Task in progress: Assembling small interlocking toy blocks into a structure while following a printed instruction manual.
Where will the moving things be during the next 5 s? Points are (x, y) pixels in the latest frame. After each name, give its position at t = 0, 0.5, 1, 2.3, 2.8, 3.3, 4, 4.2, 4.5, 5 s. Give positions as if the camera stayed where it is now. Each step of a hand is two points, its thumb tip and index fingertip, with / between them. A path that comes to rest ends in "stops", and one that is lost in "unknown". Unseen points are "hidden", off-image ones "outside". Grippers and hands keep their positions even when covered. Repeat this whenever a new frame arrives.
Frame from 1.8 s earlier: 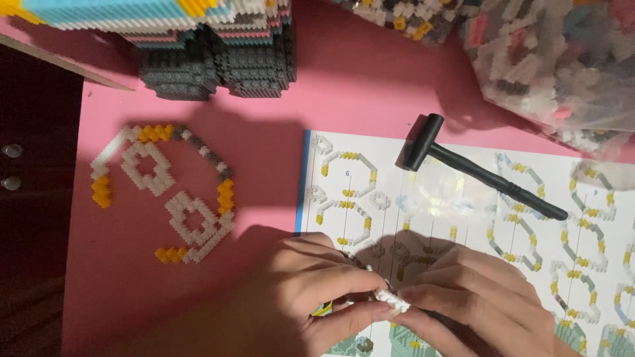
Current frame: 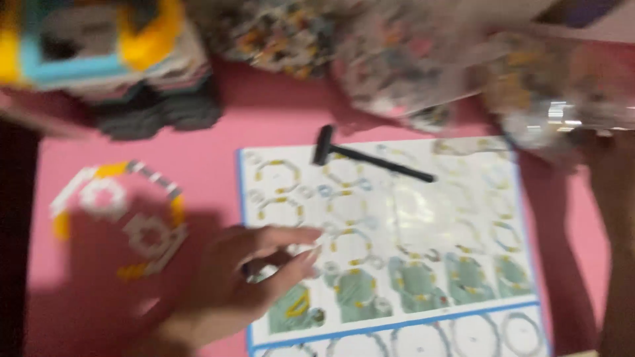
white interlocking block assembly: (317, 250) (294, 227) (288, 234) (291, 236) (299, 250) (303, 260) (307, 271) stops
small white block: hidden hidden hidden (439, 251) (330, 246) (316, 251) (316, 265) (315, 264) (315, 264) (314, 269)
left hand: (311, 260)/(314, 243) (288, 234)/(294, 240) (294, 245)/(285, 253) (297, 255)/(290, 253) (302, 264)/(307, 259) (306, 276)/(309, 272) (312, 282)/(312, 287) (311, 283)/(312, 287) (311, 281)/(312, 286) (309, 287)/(312, 293)

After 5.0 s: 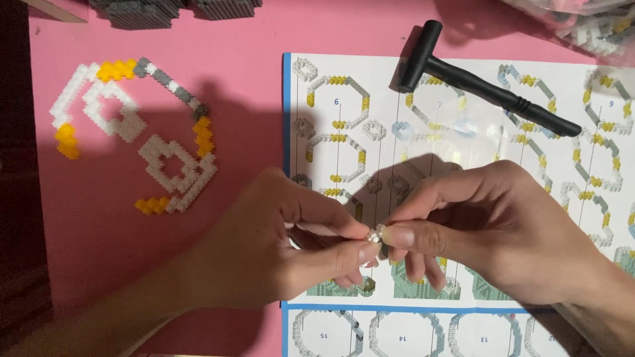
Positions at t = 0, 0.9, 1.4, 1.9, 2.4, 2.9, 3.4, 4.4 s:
small black toy hammer: (480, 87) (480, 87) (507, 110) (483, 157) (451, 191) (459, 181) (497, 59) (482, 83)
white interlocking block assembly: (374, 239) (374, 208) (377, 212) (376, 220) (360, 226) (367, 223) hidden hidden
left hand: (375, 257)/(377, 263) (370, 227)/(374, 227) (371, 215)/(366, 202) (366, 214)/(367, 189) (346, 219)/(335, 209) (341, 219)/(348, 204) (369, 244)/(338, 221) (338, 159)/(319, 190)
right hand: (391, 240)/(384, 244) (441, 172)/(439, 151) (515, 128)/(534, 102) (566, 115)/(581, 196) (505, 157)/(532, 208) (521, 143)/(555, 213) (521, 83)/(538, 73) (499, 96)/(528, 73)

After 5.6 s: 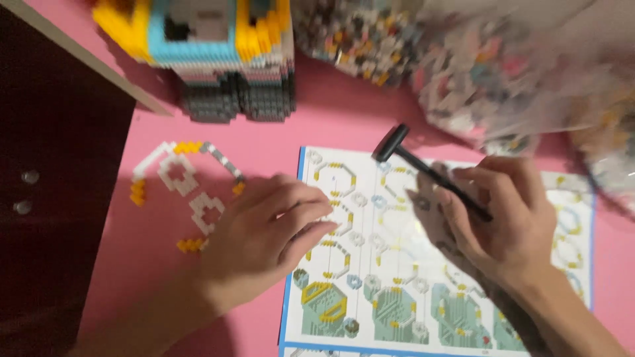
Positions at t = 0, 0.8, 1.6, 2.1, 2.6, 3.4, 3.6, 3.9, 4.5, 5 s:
white interlocking block assembly: hidden (339, 222) (348, 249) (345, 237) (348, 242) (358, 251) (362, 260) (363, 264) (363, 266) (360, 262)
small white block: hidden hidden hidden hidden (408, 251) (398, 259) (395, 258) (401, 257) (401, 270) hidden
left hand: (334, 221)/(323, 214) (339, 225)/(339, 214) (349, 251)/(350, 234) (338, 236)/(342, 228) (346, 240)/(360, 233) (357, 259)/(367, 259) (357, 269)/(369, 251) (356, 271)/(370, 257) (357, 272)/(365, 262) (362, 262)/(362, 258)
right hand: (450, 192)/(464, 174) (564, 79)/(555, 94) unknown

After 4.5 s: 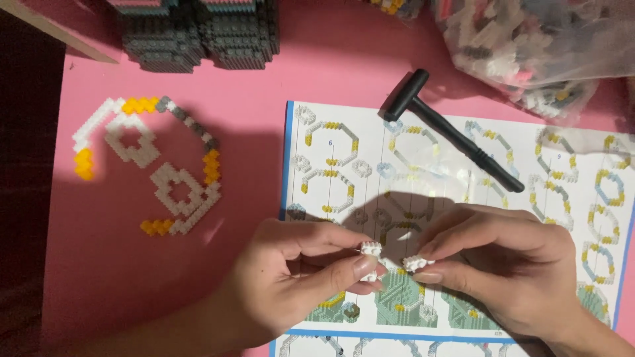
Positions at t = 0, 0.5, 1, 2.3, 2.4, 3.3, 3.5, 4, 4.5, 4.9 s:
white interlocking block assembly: (370, 260) (365, 246) (368, 246) (373, 252) (369, 246) (378, 256) (378, 254) (378, 263) (379, 272) (380, 274)
left hand: (363, 271)/(372, 256) (367, 248)/(365, 240) (384, 243)/(383, 234) (368, 256)/(368, 247) (363, 250)/(364, 239) (370, 269)/(380, 243) (372, 268)/(381, 243) (372, 272)/(380, 257) (377, 278)/(388, 276) (380, 279)/(392, 278)
right hand: (421, 282)/(429, 262) outside outside outside unknown

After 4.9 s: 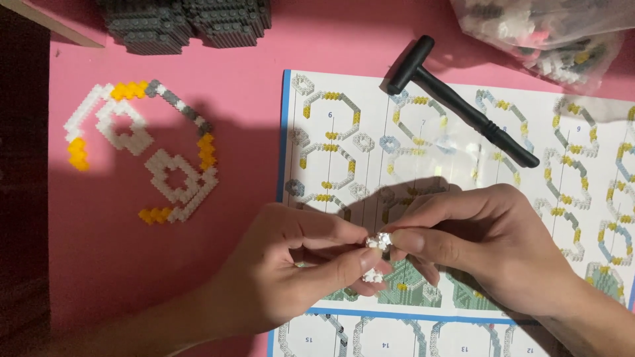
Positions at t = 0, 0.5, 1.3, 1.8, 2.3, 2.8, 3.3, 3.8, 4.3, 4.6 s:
small black toy hammer: (459, 104) (459, 104) (459, 104) (459, 104) (468, 113) (492, 110) (454, 202) (496, 185) (525, 123) (474, 183)
white interlocking block assembly: (374, 258) (375, 259) (374, 268) (375, 269) (371, 228) (368, 228) (361, 225) (361, 227) (372, 229) (372, 229)
left hand: (374, 263)/(387, 262) (374, 264)/(387, 262) (376, 273)/(388, 273) (376, 275)/(390, 271) (364, 237)/(356, 235) (356, 204)/(345, 171) (338, 211)/(341, 152) (350, 210)/(341, 155) (364, 221)/(350, 166) (374, 257)/(351, 227)
right hand: (401, 242)/(382, 235) (400, 243)/(383, 238) (399, 250)/(383, 251) (398, 253)/(385, 247) (485, 151)/(497, 124) (555, 146)/(558, 146) (506, 162)/(556, 231) (540, 136)/(568, 217) (605, 100)/(573, 192) (539, 128)/(601, 214)

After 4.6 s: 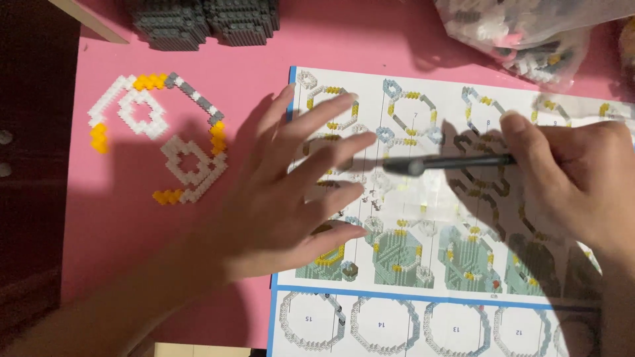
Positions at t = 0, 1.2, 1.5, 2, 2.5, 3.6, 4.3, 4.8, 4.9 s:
small black toy hammer: (458, 163) (494, 138) (495, 131) (495, 131) (494, 135) (332, 152) (307, 134) stops
white interlocking block assembly: (371, 197) (371, 197) (359, 193) (361, 212) (384, 291) (385, 279) (357, 215) (362, 221) (362, 220)
left hand: (369, 232)/(348, 194) (375, 211)/(338, 200) (384, 229)/(334, 214) (379, 233)/(369, 187) (385, 266)/(377, 268) (393, 281)/(366, 273) (366, 225)/(363, 221) (379, 238)/(366, 239) (378, 241)/(371, 232)
right hand: (514, 113)/(570, 188) (502, 164)/(550, 193) (431, 190)/(456, 164) (382, 222)/(395, 205) (488, 173)/(528, 148) (362, 188)/(374, 169) (409, 211)/(420, 192) (366, 254)/(388, 229) (364, 255)/(385, 228)

